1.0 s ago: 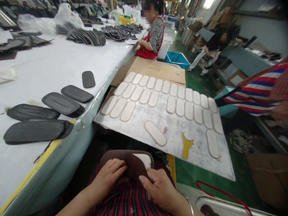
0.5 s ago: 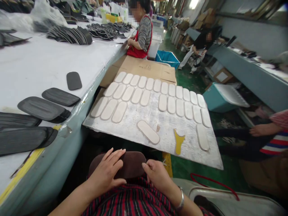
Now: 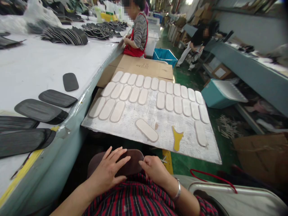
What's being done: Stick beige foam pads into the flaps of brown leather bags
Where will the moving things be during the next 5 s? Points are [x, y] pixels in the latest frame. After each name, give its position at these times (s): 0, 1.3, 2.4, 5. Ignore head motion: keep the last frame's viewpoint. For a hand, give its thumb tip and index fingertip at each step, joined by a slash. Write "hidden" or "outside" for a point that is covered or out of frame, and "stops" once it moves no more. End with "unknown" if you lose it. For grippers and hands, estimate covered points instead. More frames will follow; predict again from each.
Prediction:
brown leather bag with oval base: [120, 163] [110, 167] [117, 164] [116, 165]
left hand: [123, 175]/[131, 160] [101, 176]/[90, 162] [87, 177]/[89, 161] unknown
right hand: [140, 162]/[144, 172] [128, 178]/[128, 157] [85, 204]/[80, 169] unknown

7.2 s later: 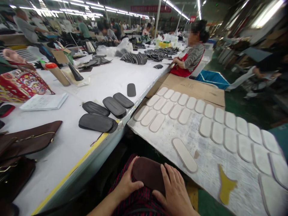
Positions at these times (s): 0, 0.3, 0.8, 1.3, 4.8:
brown leather bag with oval base: [149, 173] [151, 179] [154, 183] [155, 183] hidden
left hand: [142, 183]/[136, 158] [143, 180]/[139, 159] [144, 186]/[139, 162] [146, 188]/[139, 162] [34, 150]/[30, 140]
right hand: [155, 188]/[162, 165] [141, 170]/[149, 163] [140, 165]/[148, 165] [139, 160]/[146, 163] unknown

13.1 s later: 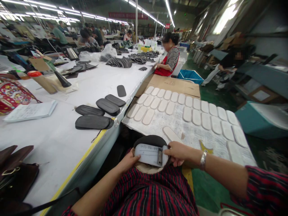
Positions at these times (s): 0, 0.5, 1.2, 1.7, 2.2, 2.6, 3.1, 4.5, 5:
brown leather bag: [150, 166] [156, 158] [158, 159] [159, 161] [154, 158] [154, 159] [156, 159] stops
left hand: [141, 155]/[141, 149] [141, 149]/[141, 142] [146, 148]/[146, 150] [158, 159]/[158, 147] [167, 165]/[173, 160] [171, 169]/[173, 160] [136, 147]/[132, 147] [137, 147]/[135, 154] [136, 147]/[134, 151]
right hand: [164, 152]/[167, 155] [174, 155]/[172, 147] [169, 152]/[168, 151] [174, 158]/[175, 165] [177, 159]/[174, 164] [178, 155]/[176, 164] [175, 158]/[177, 166] [177, 158]/[178, 165] [178, 159]/[179, 165]

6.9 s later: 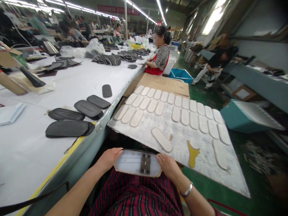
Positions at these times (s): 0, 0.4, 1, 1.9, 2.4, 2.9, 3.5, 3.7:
beige oval foam pad: [162, 140] [161, 138] [167, 133] [139, 164] [139, 163] [137, 161] [138, 161] [138, 164]
left hand: [122, 152]/[124, 149] [111, 150]/[112, 149] [117, 160]/[120, 161] [116, 157]/[121, 156] [121, 160]/[122, 153] [135, 178]/[141, 163] [141, 182]/[152, 164] [142, 181]/[152, 166]
right hand: [158, 155]/[157, 161] [162, 146]/[168, 139] [176, 146]/[172, 141] [151, 178]/[149, 159] [148, 175]/[145, 158] [149, 177]/[145, 159] [187, 150]/[182, 145] [177, 154]/[174, 152]

